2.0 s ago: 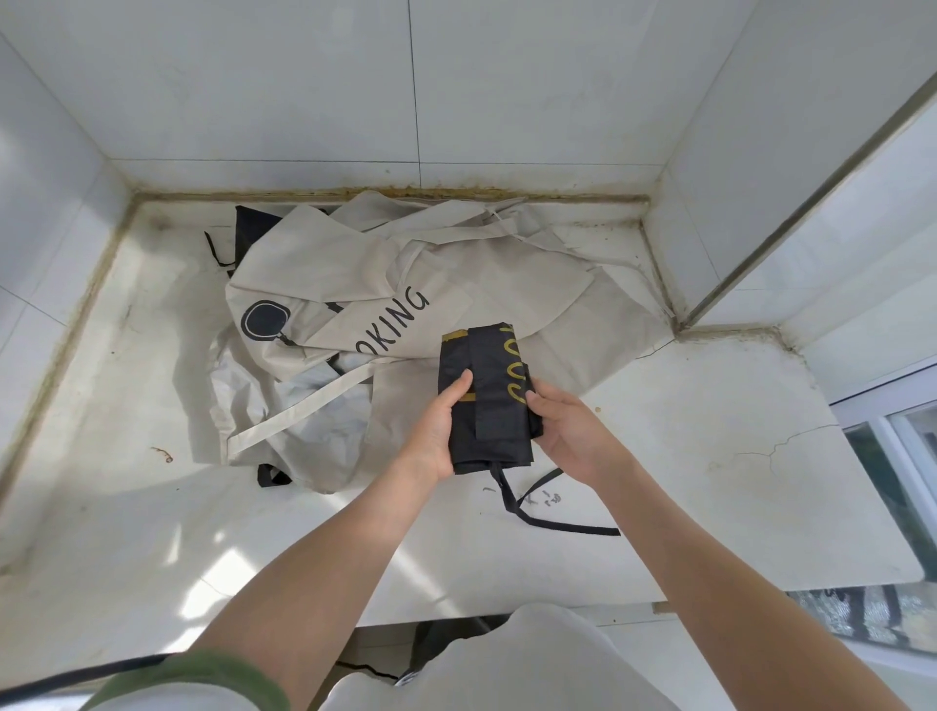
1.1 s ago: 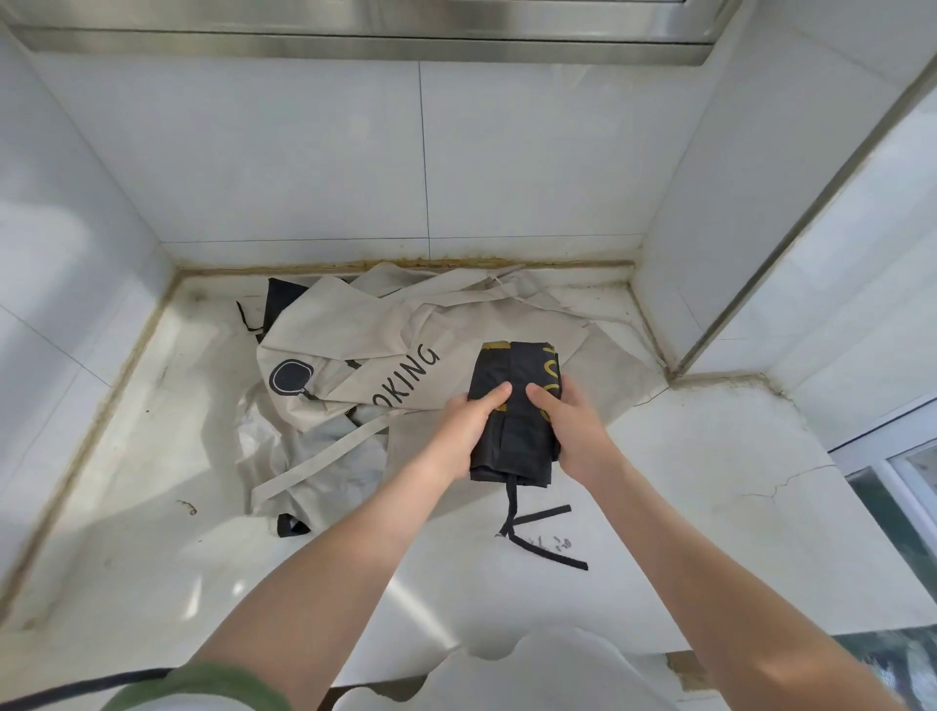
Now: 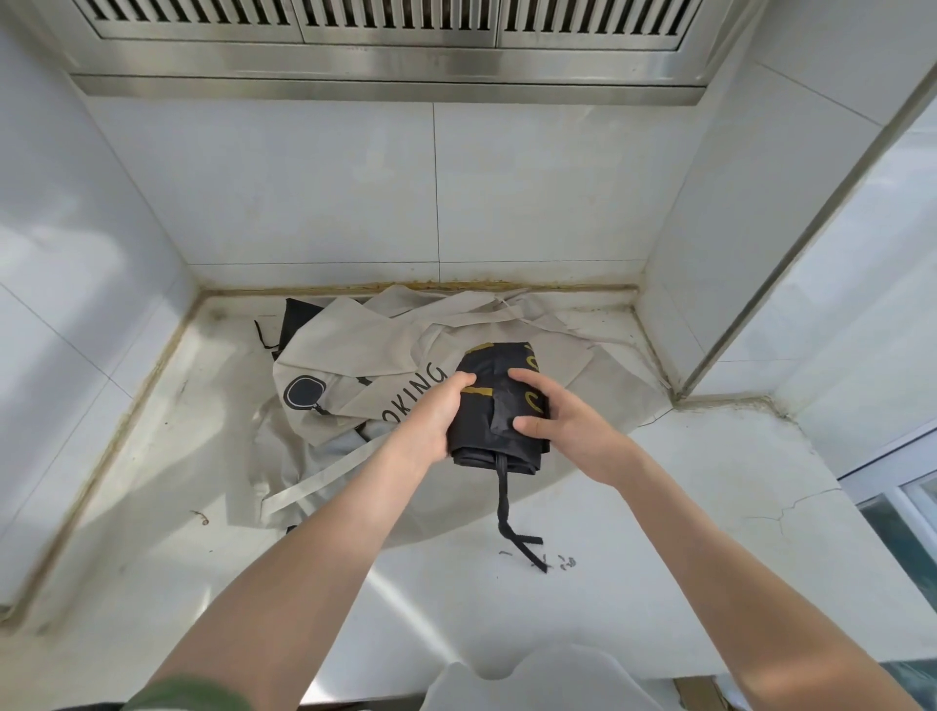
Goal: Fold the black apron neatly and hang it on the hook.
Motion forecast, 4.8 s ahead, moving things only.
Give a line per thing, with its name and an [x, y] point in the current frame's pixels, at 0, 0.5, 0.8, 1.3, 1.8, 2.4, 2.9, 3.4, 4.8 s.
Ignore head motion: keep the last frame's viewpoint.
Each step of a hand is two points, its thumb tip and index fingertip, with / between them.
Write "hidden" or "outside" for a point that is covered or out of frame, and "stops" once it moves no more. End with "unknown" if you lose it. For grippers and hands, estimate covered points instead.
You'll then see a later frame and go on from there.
black apron with gold lettering: [496, 406] [537, 400] [537, 394] [514, 388] [524, 390] [532, 373] [509, 333] [490, 326] [522, 421]
left hand: [481, 377]/[493, 392] [532, 397]/[533, 385] [525, 371]/[528, 366] [498, 356]/[511, 358] [502, 383]/[514, 371] [527, 364]/[532, 357] [503, 329]/[514, 331] [486, 323]/[492, 317] [508, 403]/[513, 424]
right hand: [510, 424]/[504, 373] [557, 387]/[552, 364] [553, 399]/[544, 362] [540, 378]/[524, 372] [544, 395]/[525, 372] [547, 358]/[527, 351] [526, 360]/[537, 365] [537, 375]/[521, 390] [556, 420]/[549, 432]

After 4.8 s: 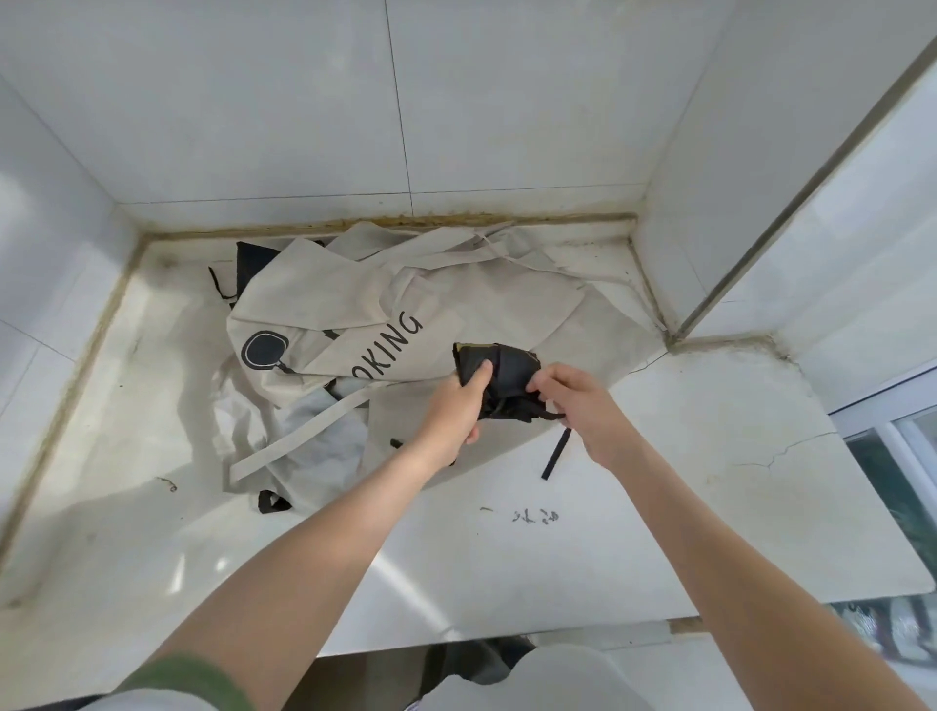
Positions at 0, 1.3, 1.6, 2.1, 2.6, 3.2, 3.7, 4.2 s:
black apron with gold lettering: [501, 380] [488, 338] [504, 321] [508, 442] [514, 451] [510, 464] [515, 454] [516, 459]
left hand: [486, 360]/[491, 382] [497, 363]/[486, 351] [496, 345]/[497, 320] [472, 457]/[527, 422] [467, 441]/[468, 417] [525, 418]/[543, 421] [551, 445]/[553, 456] [530, 423]/[540, 438]
right hand: [539, 377]/[530, 391] [516, 380]/[515, 348] [523, 352]/[535, 353] [570, 439]/[572, 442] [517, 463]/[533, 450] [540, 452]/[521, 437] [545, 407]/[535, 410] [537, 450]/[530, 445]

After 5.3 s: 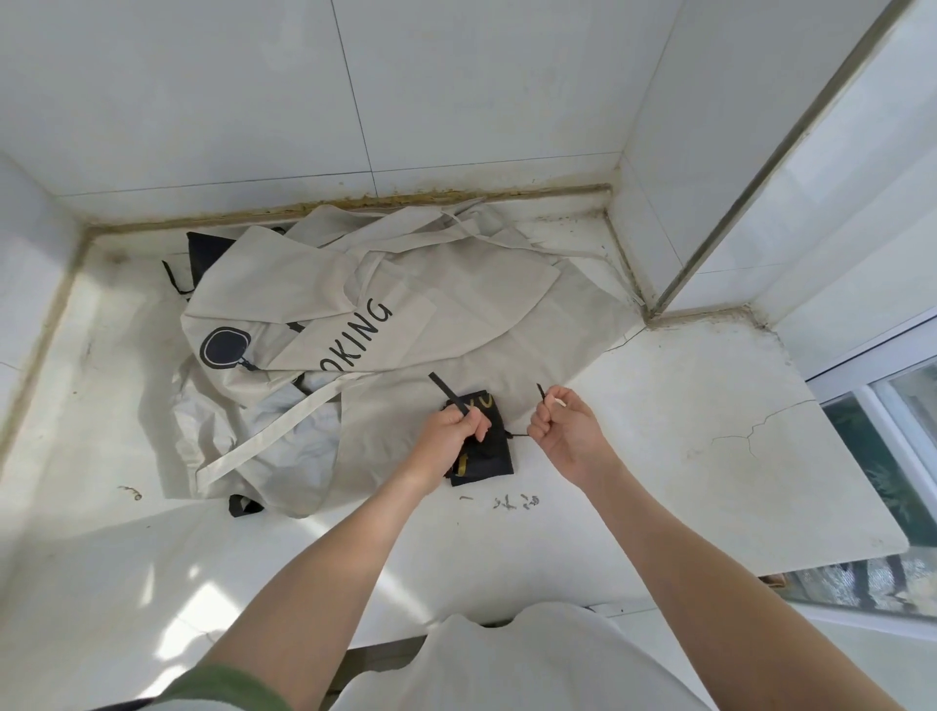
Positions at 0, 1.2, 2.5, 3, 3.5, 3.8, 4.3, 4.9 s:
left hand: [474, 412]/[477, 438] [437, 407]/[454, 426] [490, 402]/[486, 414] [499, 412]/[490, 424] [481, 429]/[485, 439] [501, 421]/[506, 430] [466, 439]/[485, 441] [501, 426]/[508, 442]
right hand: [545, 404]/[550, 399] [520, 430]/[515, 434] [504, 419]/[497, 423] [507, 406]/[494, 414] [502, 413]/[498, 420] [504, 409]/[496, 416] [503, 420]/[503, 430] [503, 421]/[498, 427]

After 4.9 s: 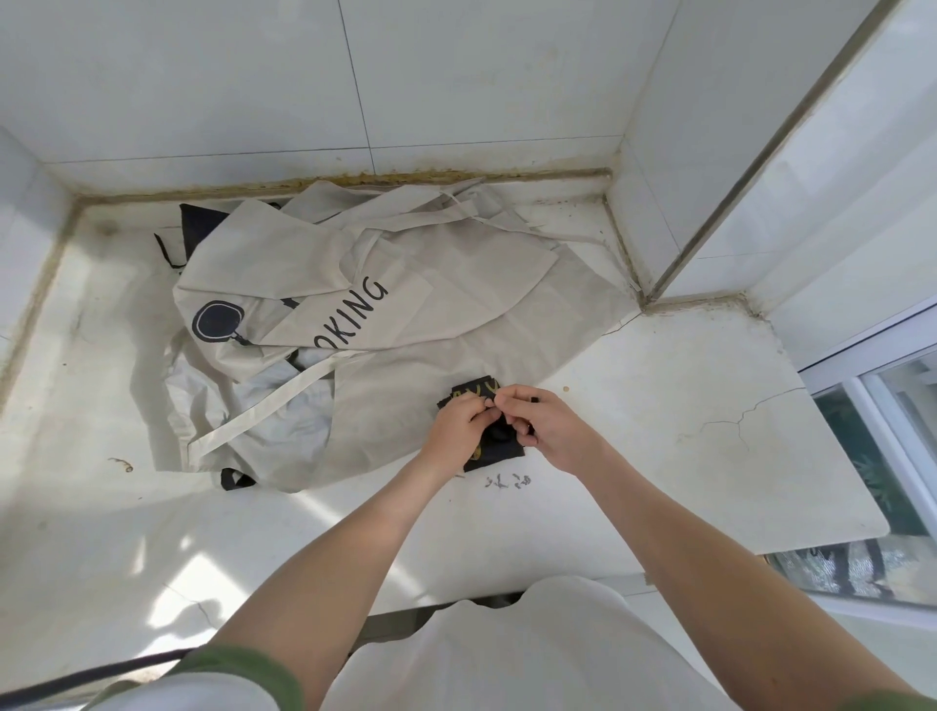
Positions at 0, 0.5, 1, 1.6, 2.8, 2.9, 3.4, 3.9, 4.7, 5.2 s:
left hand: [495, 407]/[501, 422] [483, 404]/[487, 412] [507, 409]/[493, 429] [473, 407]/[491, 401] [490, 399]/[499, 416] [487, 409]/[501, 424] [509, 397]/[516, 414] [495, 408]/[499, 430] [495, 410]/[504, 435] [514, 429]/[513, 444]
right hand: [497, 400]/[492, 406] [497, 392]/[491, 404] [504, 400]/[493, 395] [518, 421]/[526, 419] [507, 396]/[505, 405] [513, 391]/[509, 401] [514, 404]/[530, 396] [545, 432]/[544, 438] [512, 425]/[502, 430] [521, 431]/[510, 413]

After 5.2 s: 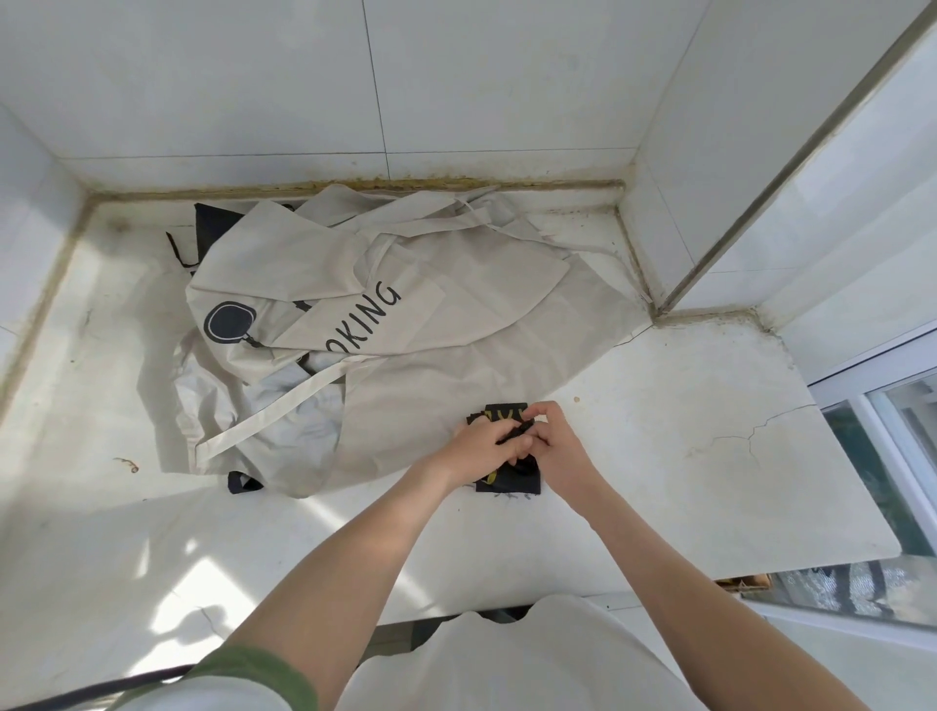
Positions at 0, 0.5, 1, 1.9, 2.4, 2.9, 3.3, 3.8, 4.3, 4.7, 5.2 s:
black apron with gold lettering: [507, 452] [509, 453] [501, 455] [512, 427] [516, 418] [515, 439] [510, 440] [508, 433] [506, 432] [496, 430] [558, 375]
left hand: [526, 438]/[524, 453] [512, 418]/[508, 448] [505, 413]/[518, 426] [520, 415]/[521, 415] [521, 426]/[520, 435] [509, 429]/[511, 438] [503, 428]/[515, 427] [513, 440]/[495, 396] [480, 423]/[475, 436] [474, 408]/[469, 424] [547, 377]/[539, 361]
right hand: [532, 441]/[522, 422] [520, 442]/[521, 427] [517, 436]/[510, 442] [531, 424]/[523, 430] [530, 433]/[530, 433] [537, 439]/[523, 431] [526, 426]/[521, 428] [523, 435]/[518, 423] [554, 440]/[545, 422] [518, 426]/[526, 412] [591, 364]/[578, 372]

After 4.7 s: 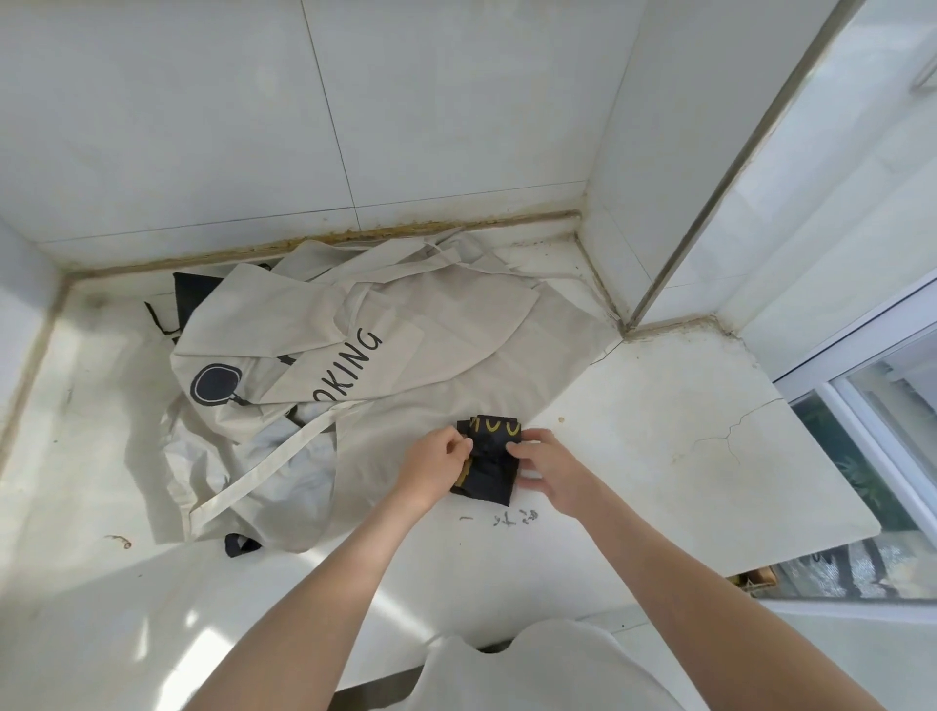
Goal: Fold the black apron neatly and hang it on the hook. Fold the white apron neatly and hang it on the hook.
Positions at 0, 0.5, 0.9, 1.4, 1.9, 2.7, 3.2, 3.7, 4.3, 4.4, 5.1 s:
black apron with gold lettering: [488, 459] [539, 399] [715, 433] [907, 419] outside outside outside outside outside outside outside
left hand: [464, 440]/[461, 456] [530, 402]/[520, 388] [684, 395]/[679, 408] [879, 356]/[900, 387] outside outside outside outside outside outside outside
right hand: [508, 452]/[514, 437] [569, 385]/[558, 394] [748, 397]/[738, 404] outside/[930, 382] outside outside outside outside outside outside outside

